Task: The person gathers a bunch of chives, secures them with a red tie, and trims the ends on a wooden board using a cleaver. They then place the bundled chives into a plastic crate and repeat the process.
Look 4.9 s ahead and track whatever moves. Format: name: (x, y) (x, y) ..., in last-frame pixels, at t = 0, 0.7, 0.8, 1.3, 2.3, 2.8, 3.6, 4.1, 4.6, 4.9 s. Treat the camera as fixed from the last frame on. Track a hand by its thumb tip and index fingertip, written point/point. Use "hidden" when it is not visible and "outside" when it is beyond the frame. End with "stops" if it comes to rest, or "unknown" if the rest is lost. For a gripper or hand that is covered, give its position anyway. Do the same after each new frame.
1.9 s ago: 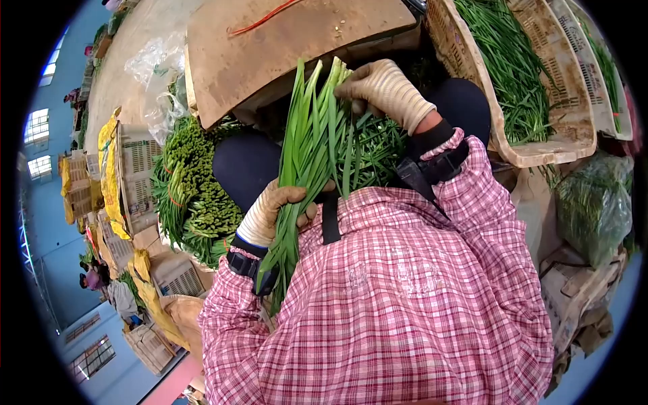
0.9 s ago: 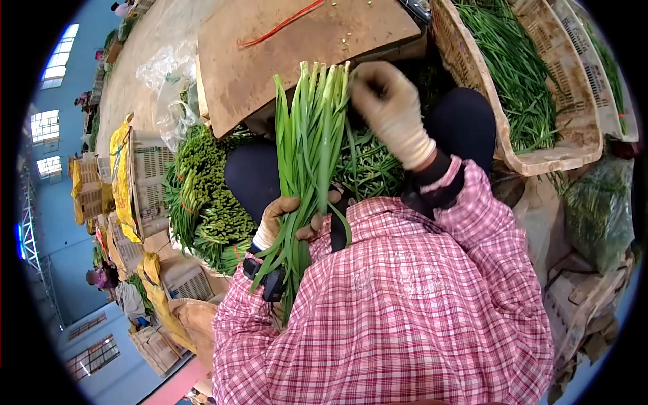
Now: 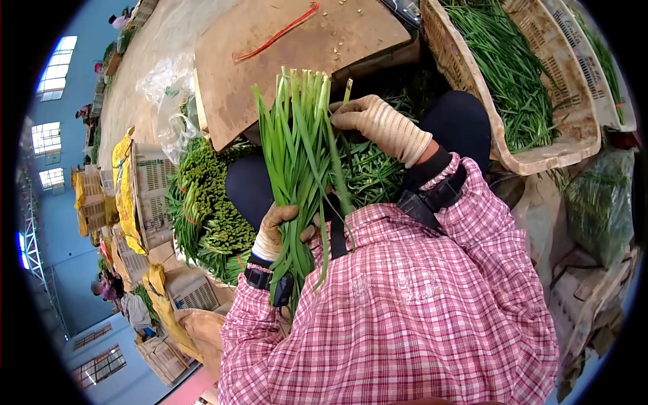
bunch of green chives: (296, 172) (290, 180) (289, 183) (283, 187) (285, 197) (294, 182) (321, 185) (324, 196) (316, 202) (314, 201)
single chive leaf: (339, 142) (336, 100) (349, 82) (358, 84) (364, 115) hidden hidden hidden hidden hidden
left hand: (292, 209)/(311, 190) (282, 209)/(307, 198) (282, 215)/(310, 204) (282, 220)/(299, 198) (286, 238)/(293, 225) (293, 218)/(300, 207) (313, 218)/(328, 198) (314, 227)/(329, 209) (307, 234)/(325, 213) (306, 228)/(323, 211)
right hand: (332, 120)/(330, 118) (341, 121)/(337, 116) (363, 85)/(362, 81) (374, 105)/(380, 100) (380, 90)/(385, 82) (361, 86)/(355, 93) (344, 97)/(343, 95) (366, 82)/(362, 78) (351, 132)/(346, 120) (348, 117)/(348, 112)

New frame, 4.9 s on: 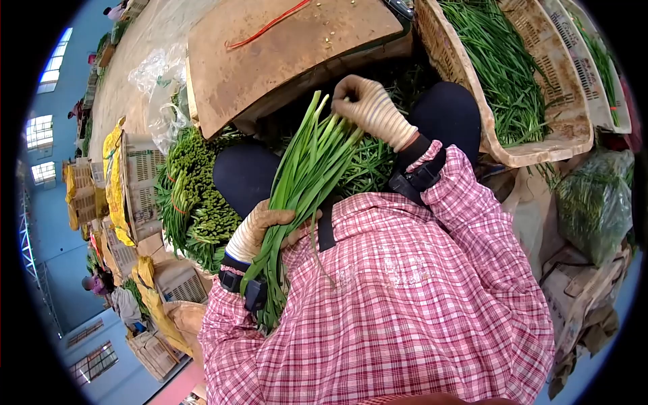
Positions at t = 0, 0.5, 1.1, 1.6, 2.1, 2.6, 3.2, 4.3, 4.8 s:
bunch of green chives: (301, 187) (300, 187) (288, 184) (299, 189) (321, 166) (368, 140) outside (280, 87) (264, 61)
left hand: (293, 213)/(310, 198) (289, 213)/(300, 208) (281, 216)/(299, 204) (286, 227)/(305, 206) (314, 203)/(331, 189) (347, 199)/(356, 179) (198, 248)/(339, 162) (311, 117)/(331, 99) (332, 116)/(321, 85)
right hand: (337, 104)/(337, 100) (333, 113)/(331, 97) (348, 89)/(343, 87) (351, 72)/(345, 70) (385, 70)/(343, 57) (424, 44)/(398, 38) unknown

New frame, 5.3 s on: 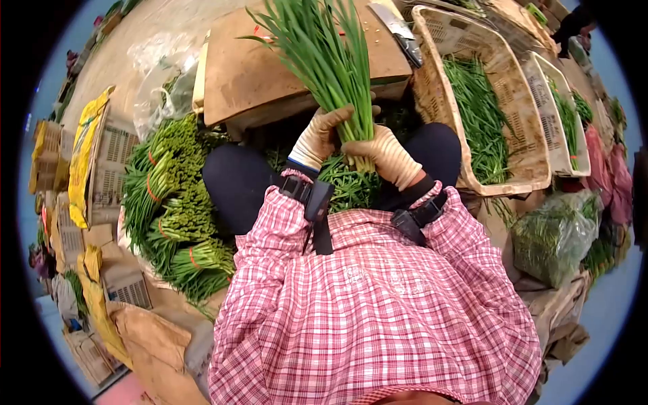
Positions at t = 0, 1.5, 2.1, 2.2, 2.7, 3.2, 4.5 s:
bunch of green chives: (329, 69) (323, 72) (352, 76) (355, 73) (350, 73) (340, 73) (368, 70)
left hand: (348, 106)/(364, 94) (347, 135)/(356, 111) (358, 153)/(367, 129) (358, 151)/(366, 127) (362, 141)/(366, 119) (362, 127)/(359, 110) (310, 112)/(333, 73)
right hand: (346, 147)/(344, 139) (411, 67)/(399, 61) (368, 1)/(373, 13) outside/(384, 12) (430, 10)/(427, 10) (426, 54)/(418, 65) (415, 11)/(410, 11)

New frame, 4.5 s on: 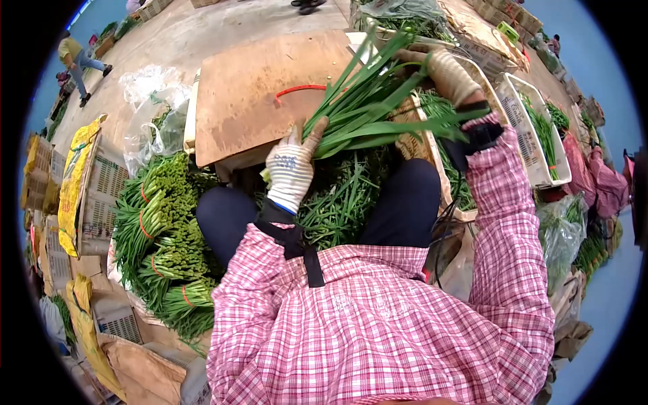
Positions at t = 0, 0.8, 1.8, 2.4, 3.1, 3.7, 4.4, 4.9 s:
bunch of green chives: (354, 113) (336, 112) (340, 115) (348, 134) (352, 139) (313, 112) (399, 58) (424, 11)
red tie: (307, 87) (307, 87) (307, 87) (307, 87) (307, 87) (307, 87) (307, 87) (333, 95)
left hand: (300, 155)/(322, 117) (289, 136)/(324, 106) (276, 141)/(304, 109) (310, 136)/(337, 119) (323, 140)/(358, 129) (343, 144)/(348, 121) (392, 65)/(389, 66) (290, 108)/(289, 104)
right hand: (398, 55)/(393, 54) (361, 89)/(356, 79) (428, 65)/(426, 63) (397, 90)/(398, 84) (372, 121)/(381, 117) (414, 144)/(421, 124) (397, 108)/(392, 99) outside

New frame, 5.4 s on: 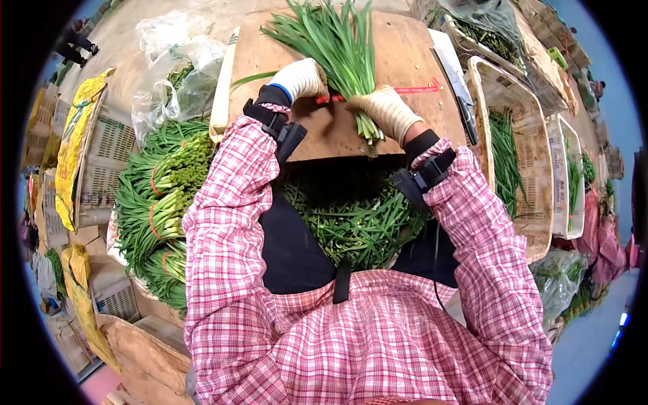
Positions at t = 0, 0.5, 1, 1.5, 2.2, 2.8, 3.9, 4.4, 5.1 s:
bunch of green chives: (342, 56) (336, 67) (328, 58) stops
red tie: (400, 90) (369, 79) stops
left hand: (323, 99)/(319, 92) (302, 69)/(302, 64) (373, 102)/(378, 88) (367, 103)/(370, 89) (412, 95)/(423, 84) (489, 164)/(495, 159) stops
right hand: (349, 104)/(352, 106) (359, 101)/(367, 97) (380, 139)/(382, 124) (422, 97)/(423, 87) (523, 168)/(523, 166) (487, 116)/(486, 114) (483, 109)/(484, 108) (464, 112)/(470, 109) (493, 114)/(492, 109)

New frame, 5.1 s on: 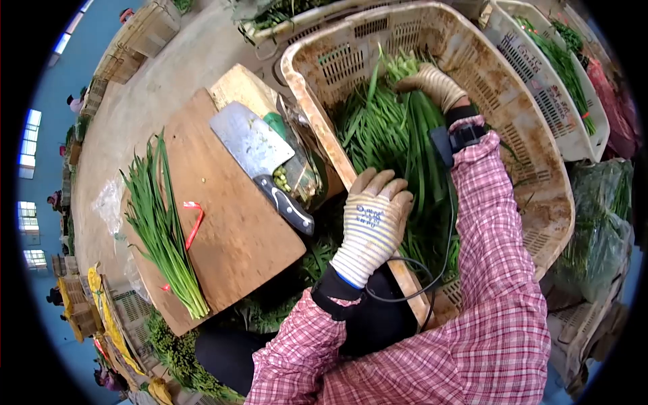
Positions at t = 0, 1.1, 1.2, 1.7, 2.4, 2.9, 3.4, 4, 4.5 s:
bunch of green chives: (423, 137) (507, 214) (517, 231) (508, 186) (290, 391) (116, 335) (115, 294) (170, 371) (171, 361)
left hand: (404, 204)/(408, 195) (368, 82)/(384, 31) (487, 146)/(504, 116) (456, 269)/(486, 226) (318, 391)/(349, 380) (207, 352)/(127, 277) (166, 287)/(151, 258) (162, 360)/(159, 347) (175, 354)/(168, 338)
right hand: (399, 90)/(397, 81) (530, 162)/(535, 136) (530, 188)/(534, 146) (542, 146)/(543, 114) outside (157, 387)/(121, 347) (139, 366)/(114, 285) (213, 357)/(216, 342) (246, 314)/(252, 307)

